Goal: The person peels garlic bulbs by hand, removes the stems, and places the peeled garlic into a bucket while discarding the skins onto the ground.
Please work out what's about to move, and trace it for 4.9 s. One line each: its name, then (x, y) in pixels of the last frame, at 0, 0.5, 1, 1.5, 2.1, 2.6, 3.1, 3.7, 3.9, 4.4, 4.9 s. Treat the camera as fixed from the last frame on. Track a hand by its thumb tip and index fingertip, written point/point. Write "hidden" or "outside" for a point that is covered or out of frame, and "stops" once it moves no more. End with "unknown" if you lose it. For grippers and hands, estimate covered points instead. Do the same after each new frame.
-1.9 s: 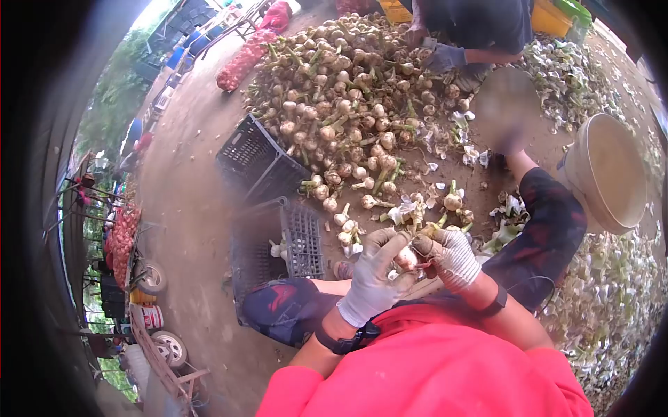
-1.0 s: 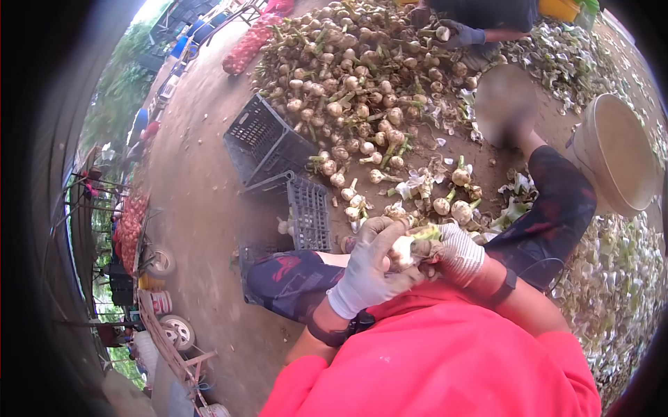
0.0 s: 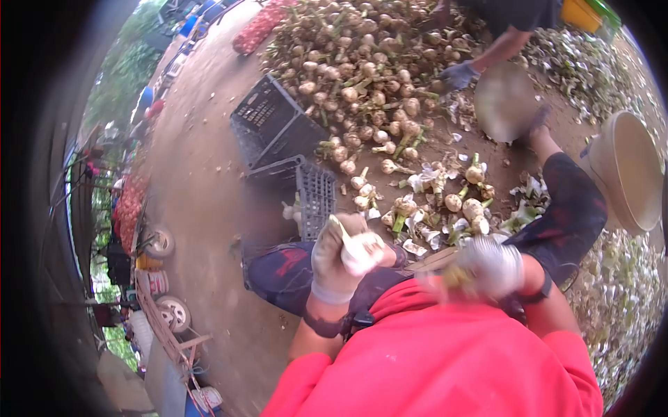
garlic bulb with stem: (360, 253) (401, 224) (379, 245) (486, 216) hidden hidden hidden hidden hidden hidden hidden
garlic bulb with pale stem: (358, 182) (358, 182) (358, 182) (358, 182) (358, 182) (365, 168) (443, 193) (451, 243) (457, 245) (438, 244) (442, 235)
left hand: (322, 227)/(355, 234) (406, 248)/(408, 229) (342, 238)/(364, 231) (467, 230)/(485, 209) (452, 224)/(443, 213) (372, 170)/(363, 165) (437, 207)/(443, 177) (457, 254)/(453, 224) (465, 261)/(457, 227) (432, 238)/(453, 234) (428, 233)/(429, 232)
right hand: (449, 296)/(442, 286) (412, 238)/(420, 237) (436, 263)/(440, 269) (506, 222)/(497, 189) (434, 209)/(426, 172) (424, 163)/(421, 163) (449, 177)/(440, 185) (469, 221)/(451, 215) (476, 222)/(458, 218) (463, 246)/(454, 249) (454, 261)/(454, 255)

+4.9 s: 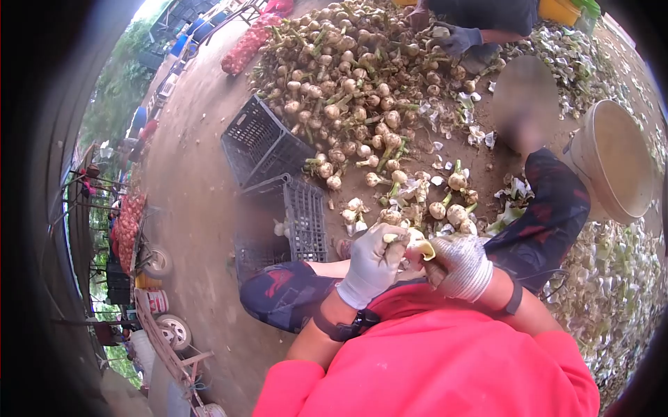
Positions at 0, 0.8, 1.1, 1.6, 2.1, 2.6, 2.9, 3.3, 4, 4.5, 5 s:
garlic bulb with pale stem: (410, 242) (331, 222) (361, 228) (369, 237) (373, 229) (583, 115) hidden hidden hidden hidden hidden
garlic bulb with green stem: (390, 217) (390, 217) (390, 217) (390, 217) (390, 217) (390, 217) (390, 217) (390, 217) (404, 223) (404, 246) (393, 250)
left hand: (399, 241)/(400, 239) (303, 222)/(316, 212) (332, 225)/(346, 214) (359, 237)/(365, 222) (349, 223)/(361, 219) (415, 197)/(416, 192) (324, 179)/(332, 192) (374, 229)/(379, 216) (414, 224)/(394, 192) (389, 223)/(398, 224) (373, 211)/(382, 221)
right hand: (423, 266)/(423, 260) (430, 289)/(423, 275) (376, 243)/(370, 233) (387, 241)/(382, 235) (403, 243)/(392, 201) (563, 152)/(567, 124) (433, 202)/(428, 199) (417, 226)/(412, 219) (414, 189)/(409, 203) (424, 228)/(416, 230) (429, 211)/(424, 209)

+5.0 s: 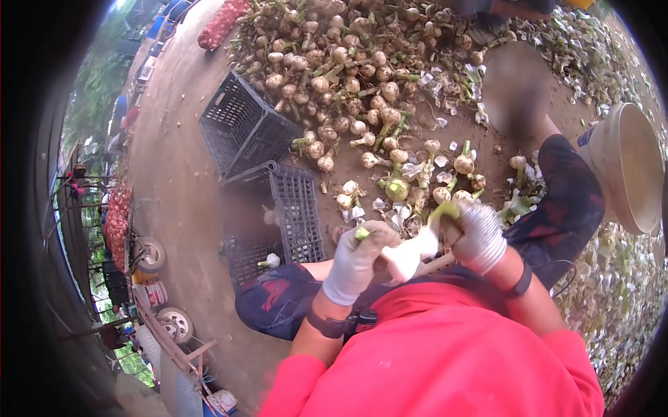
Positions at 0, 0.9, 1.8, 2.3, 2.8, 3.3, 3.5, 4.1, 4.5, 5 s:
garlic bulb with green stem: (401, 261) (395, 227) hidden hidden hidden hidden hidden hidden hidden hidden
garlic bulb with green stem: (398, 156) (398, 156) (398, 156) (396, 144) (392, 228) (408, 286) (405, 276) (392, 243) (359, 267) (393, 286)
left hand: (381, 233)/(392, 242) (399, 259)/(403, 248) (391, 148)/(380, 137) (399, 143)/(391, 140) (403, 242)/(386, 198) (411, 301)/(405, 264) (398, 282)/(409, 248) (385, 252)/(391, 223) (355, 256)/(368, 225) (330, 255)/(400, 244)
right hand: (446, 223)/(440, 222) (414, 241)/(418, 239) (639, 159)/(651, 121) (457, 149)/(453, 140) (421, 218)/(415, 201) (424, 275)/(419, 281) (433, 281)/(420, 280) (397, 286)/(393, 292) (422, 262)/(395, 232) (394, 285)/(390, 287)

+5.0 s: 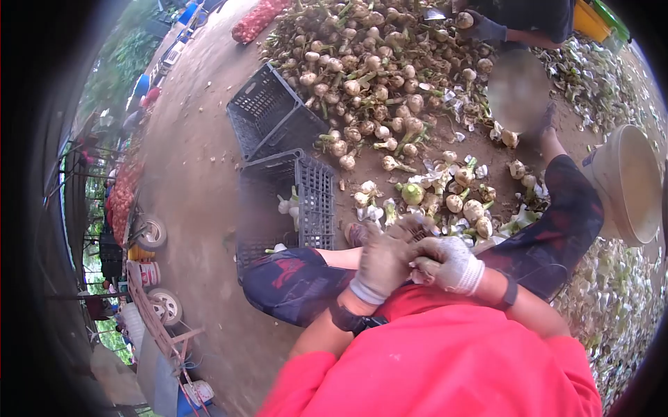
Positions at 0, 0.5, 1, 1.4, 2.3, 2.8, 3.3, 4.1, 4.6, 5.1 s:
garlic bulb with green stem: (415, 261) (405, 240) (405, 210) (436, 227) hidden hidden hidden hidden hidden hidden
small garlic bulb with stem: (361, 198) (361, 198) (361, 198) (361, 198) (411, 202) (418, 237) (405, 250) (393, 223) (403, 226) (359, 229)
left hand: (363, 222)/(427, 220) (369, 209)/(378, 202) (403, 208)/(395, 179) (402, 190)/(421, 180) (419, 193)/(410, 172) (451, 253)/(445, 210) (424, 255)/(446, 236) (378, 207)/(394, 198) (410, 216)/(410, 204) (343, 215)/(369, 189)
right hand: (417, 261)/(412, 263) (454, 228)/(463, 212) (417, 216)/(412, 218) (441, 247)/(426, 208) (435, 167)/(433, 174) (453, 225)/(446, 233) (462, 261)/(450, 259) (452, 251)/(457, 226) (422, 227)/(425, 227) (459, 269)/(456, 250)

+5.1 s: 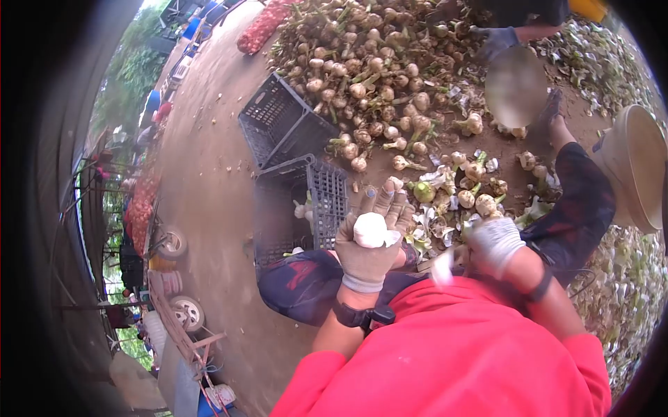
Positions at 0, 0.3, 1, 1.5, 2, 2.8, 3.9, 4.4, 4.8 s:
small garlic bulb with stem: (371, 229) (413, 230) hidden hidden hidden hidden hidden hidden hidden
garlic bulb with green stem: (393, 184) (393, 184) (394, 178) (416, 196) (433, 251) (426, 227) (407, 221) (376, 232) (403, 220)
left hand: (347, 216)/(370, 189) (391, 215)/(407, 198) (405, 188)/(396, 177) (429, 213)/(412, 175) (434, 261)/(437, 234) (435, 241)/(431, 221) (416, 233)/(415, 218) (350, 227)/(366, 217) (403, 235)/(407, 219)
right hand: (465, 264)/(462, 245) (409, 253)/(408, 208) (532, 169)/(525, 155) (434, 177)/(430, 191) (450, 236)/(441, 243) (449, 240)/(444, 236) (420, 237)/(425, 232) (459, 276)/(454, 285) (417, 239)/(419, 231)

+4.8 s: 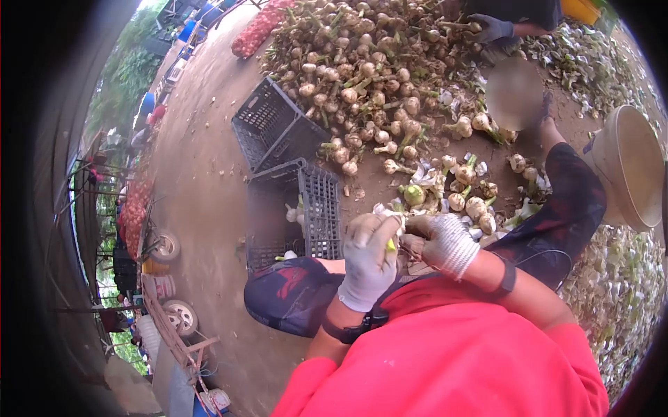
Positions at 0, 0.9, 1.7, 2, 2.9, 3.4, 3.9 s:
garlic bulb with green stem: (391, 221) (397, 239) (359, 242) (372, 244) (437, 243) (463, 212) hidden
left hand: (391, 235)/(394, 220) (393, 245)/(399, 239) (334, 224)/(333, 210) (345, 223)/(351, 215) (437, 248)/(446, 240) (417, 191)/(433, 176) (460, 244)/(454, 236)
right hand: (405, 239)/(408, 232) (404, 241)/(408, 246) (414, 259)/(410, 261) (402, 244)/(395, 227) (429, 250)/(424, 249) (484, 229)/(474, 199) (525, 144)/(512, 126)

